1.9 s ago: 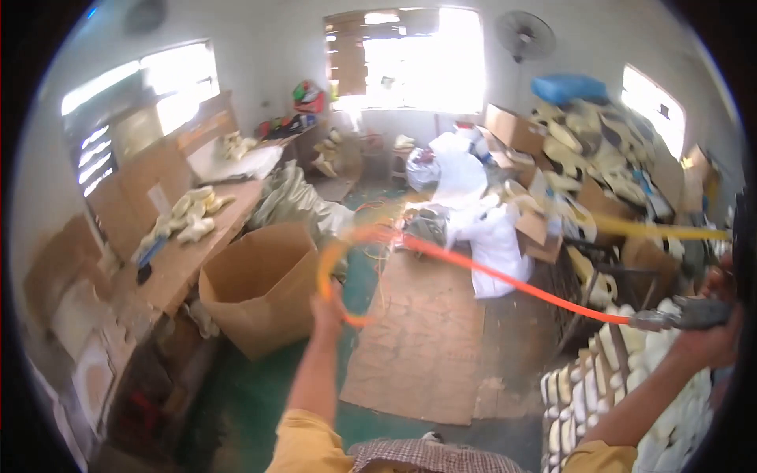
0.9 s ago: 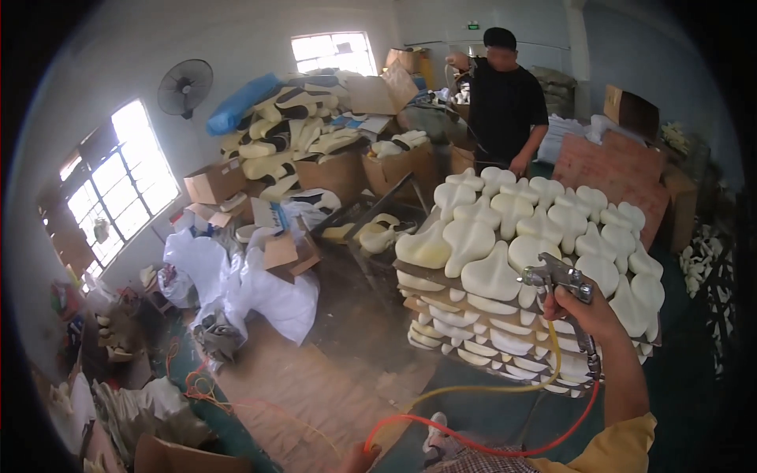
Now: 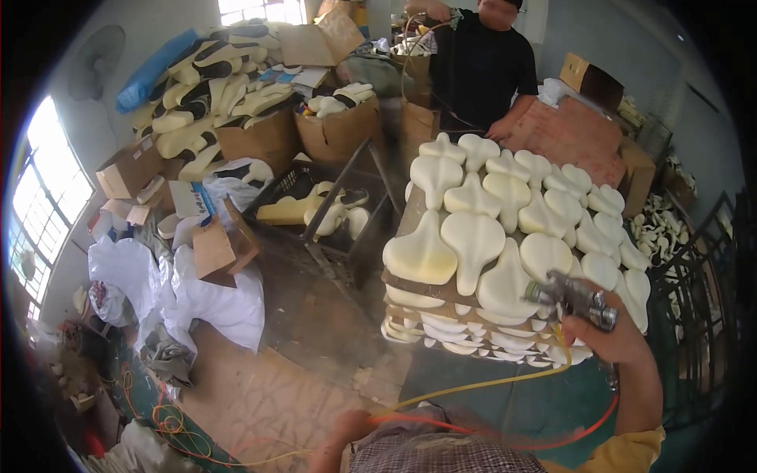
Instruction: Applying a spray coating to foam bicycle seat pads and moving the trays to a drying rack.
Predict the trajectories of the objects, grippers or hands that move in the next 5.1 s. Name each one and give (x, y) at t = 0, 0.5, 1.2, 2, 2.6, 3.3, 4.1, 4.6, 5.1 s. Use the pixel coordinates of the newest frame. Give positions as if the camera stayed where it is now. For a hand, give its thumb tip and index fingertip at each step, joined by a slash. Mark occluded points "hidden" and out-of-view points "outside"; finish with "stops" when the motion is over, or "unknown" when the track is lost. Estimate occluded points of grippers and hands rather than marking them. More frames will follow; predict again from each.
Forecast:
metal spray gun: (577, 300) (560, 341) (621, 309) (648, 321) (661, 338) (670, 365) (697, 327) (697, 332) (698, 366)
orange and yellow hoses: (455, 426) (438, 442) (498, 423) (542, 422) (540, 452) (555, 470) (623, 409) (623, 406) (614, 437)
left hand: (379, 425)/(370, 420) (368, 426)/(360, 420) (420, 429)/(407, 425) (452, 435)/(441, 433) (446, 458)/(432, 454) (457, 465)/(445, 463) (539, 433)/(532, 427) (533, 435)/(528, 431) (525, 440)/(521, 435)
right hand: (567, 318)/(561, 282) (551, 357)/(552, 319) (610, 335)/(609, 302) (642, 341)/(640, 312) (652, 358)/(650, 339) (664, 375)/(664, 359) (691, 344)/(690, 324) (693, 343)/(693, 324) (695, 375)/(695, 359)

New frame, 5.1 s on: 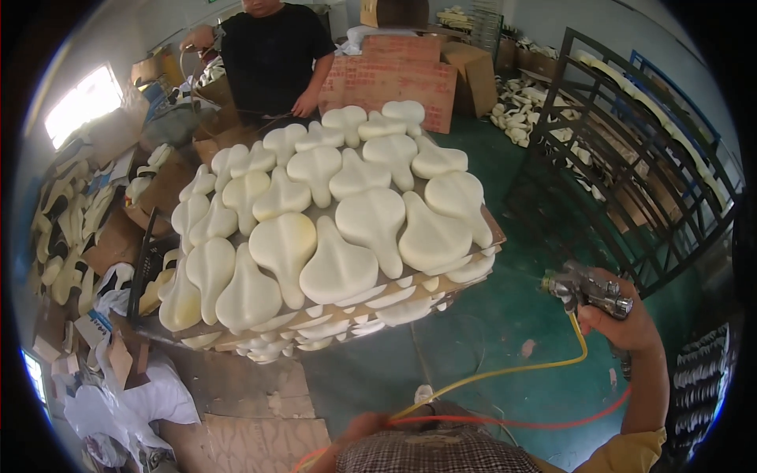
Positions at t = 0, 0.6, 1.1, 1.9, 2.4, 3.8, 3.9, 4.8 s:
metal spray gun: (588, 290) (612, 269) (621, 212) (592, 166) (560, 133) (437, 116) (432, 122) (453, 127)
orange and yellow hoses: (479, 416) (527, 370) (557, 316) (546, 293) (530, 273) (449, 283) (446, 284) (445, 294)
left hand: (392, 426)/(391, 419) (442, 404)/(443, 394) (487, 370)/(486, 363) (473, 357)/(471, 352) (461, 346)/(460, 342) (408, 359)/(409, 351) (406, 359)/(407, 351) (400, 358)/(402, 349)
right hand: (584, 310)/(576, 278) (614, 285)/(605, 250) (623, 238)/(613, 213) (594, 176)/(585, 163) (561, 155)/(548, 134) (438, 130)/(430, 125) (433, 135)/(424, 128) (447, 143)/(439, 129)

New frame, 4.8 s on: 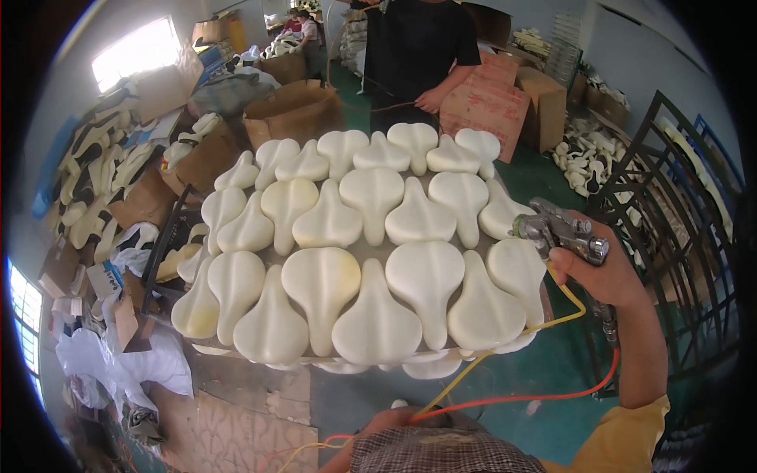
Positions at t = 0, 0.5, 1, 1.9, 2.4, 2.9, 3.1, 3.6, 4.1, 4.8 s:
metal spray gun: (564, 233) (602, 290) (598, 397) (587, 387) (567, 384) (529, 371) (503, 369) (523, 373) (532, 381) (506, 404)
orange and yellow hoses: (487, 400) (510, 420) (479, 438) (488, 406) (513, 431) (516, 424) (508, 405) (526, 400) (539, 409) (527, 426)
wheeled metal drying rack: (674, 225) (674, 225) (674, 225) (674, 225) (674, 225) (674, 225) (674, 225) (657, 290) (682, 276) (688, 253)
left hand: (418, 426)/(421, 415) (426, 436)/(426, 430) (399, 440)/(391, 437) (384, 433)/(381, 434) (504, 425)/(503, 418) (525, 398)/(526, 396) (508, 389)/(505, 389) (525, 394)/(524, 395) (539, 404)/(534, 404) (520, 421)/(514, 426)
right hand: (553, 255)/(546, 225) (599, 314)/(589, 282) (598, 409)/(586, 398) (580, 395)/(576, 391) (561, 392)/(570, 372) (628, 393)/(627, 387) (677, 401)/(675, 402) (700, 389)/(697, 387) (705, 363)/(701, 368) (701, 314)/(696, 319)

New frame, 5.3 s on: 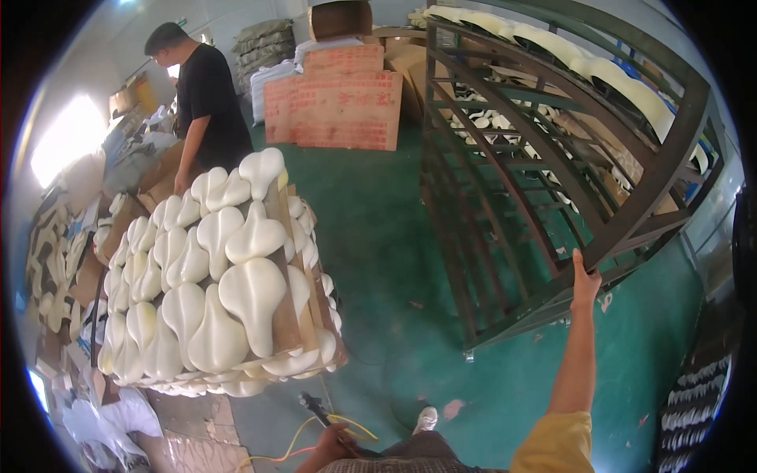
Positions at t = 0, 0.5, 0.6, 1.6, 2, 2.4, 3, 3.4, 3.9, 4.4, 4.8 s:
metal spray gun: (317, 410) (413, 372) (415, 365) (322, 356) (353, 334) (500, 252) (570, 143) (644, 78) (719, 248) (641, 223) (640, 216)
orange and yellow hoses: (325, 440) (321, 442) (318, 443) (251, 399) (246, 382) (282, 307) (376, 223) (354, 140) (522, 280) (504, 277) (500, 271)
wooden tray of foam seat pads: (195, 278) (195, 278) (195, 278) (179, 283) (166, 256) (204, 179) (279, 70) outside outside outside outside
wheeled metal drying rack: (556, 177) (493, 171) (493, 171) (493, 171) (493, 171) (493, 171) (493, 171) (493, 171) (493, 171) (555, 173) (550, 168)
left hand: (346, 426)/(341, 430) (425, 406)/(421, 405) (429, 407)/(422, 402) (163, 357)/(170, 350) (133, 347)/(142, 334) (107, 294)/(115, 274) (65, 207)/(79, 191) (36, 190)/(53, 159) (190, 38)/(229, 15) outside (566, 26)/(559, 38)
right hand: (575, 252)/(580, 256) (402, 396)/(404, 379) (404, 393)/(406, 376) (309, 349)/(313, 351) (333, 328)/(333, 327) (469, 232)/(473, 215) (546, 122)/(541, 116) (638, 39)/(631, 33) (723, 216)/(719, 203) (628, 209)/(632, 210) (622, 205)/(626, 206)

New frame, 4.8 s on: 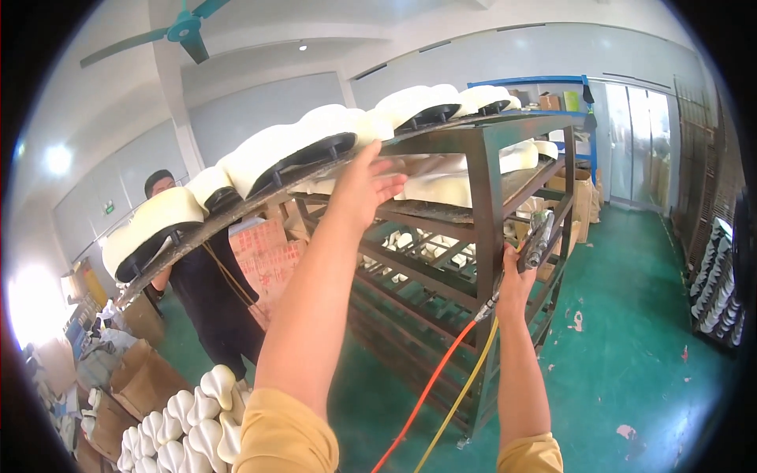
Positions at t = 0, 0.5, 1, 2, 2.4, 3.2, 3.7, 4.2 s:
metal spray gun: (535, 240) (535, 240) (538, 241) (535, 247) (534, 250) (526, 243) (530, 243) (543, 255)
orange and yellow hoses: (433, 378) (434, 386) (429, 383) (455, 412) (424, 386) (437, 387) (431, 388) (445, 389)
wooden tray of foam seat pads: (307, 154) (319, 141) (374, 106) (389, 109) (393, 110) (403, 108) (456, 96) (494, 98)
wheeled metal drying rack: (450, 260) (445, 251) (455, 246) (422, 251) (457, 253) (470, 249) (467, 255) (508, 252)
left hand: (362, 145)/(372, 155) (92, 286)/(99, 257) (352, 126)/(282, 74) unknown
right hand: (511, 248)/(519, 244) (509, 247)/(522, 243) (510, 251)/(521, 243) (510, 251)/(521, 244) (512, 255)/(522, 248) (502, 254)/(515, 249) (505, 254)/(517, 248) (517, 267)/(527, 263)

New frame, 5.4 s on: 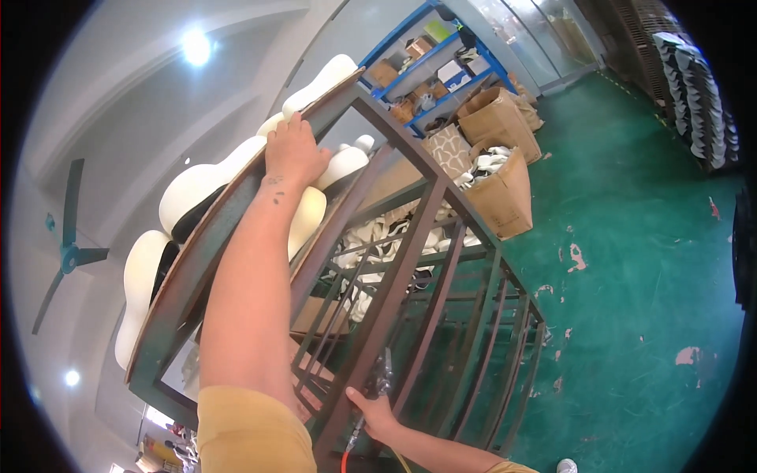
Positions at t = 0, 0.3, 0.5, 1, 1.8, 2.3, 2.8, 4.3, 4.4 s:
metal spray gun: (381, 381) (394, 371) (395, 372) (397, 374) (432, 402) hidden hidden hidden hidden
orange and yellow hoses: (345, 461) (397, 454) (397, 454) (396, 455) outside hidden hidden hidden hidden
wooden tray of foam seat pads: (225, 189) (226, 193) (235, 215) (235, 215) (235, 215) hidden hidden hidden hidden
wheeled metal drying rack: (378, 296) (372, 292) (349, 316) (345, 325) (312, 333) (303, 400) stops
left hand: (320, 149)/(304, 124) (320, 170)/(301, 140) (379, 246)/(352, 209) (159, 379)/(155, 373) (207, 415)/(189, 401) unknown
right hand: (349, 389)/(357, 382) (351, 392)/(363, 382) (377, 380)/(374, 374) (388, 355)/(383, 357) (423, 406)/(417, 407) unknown

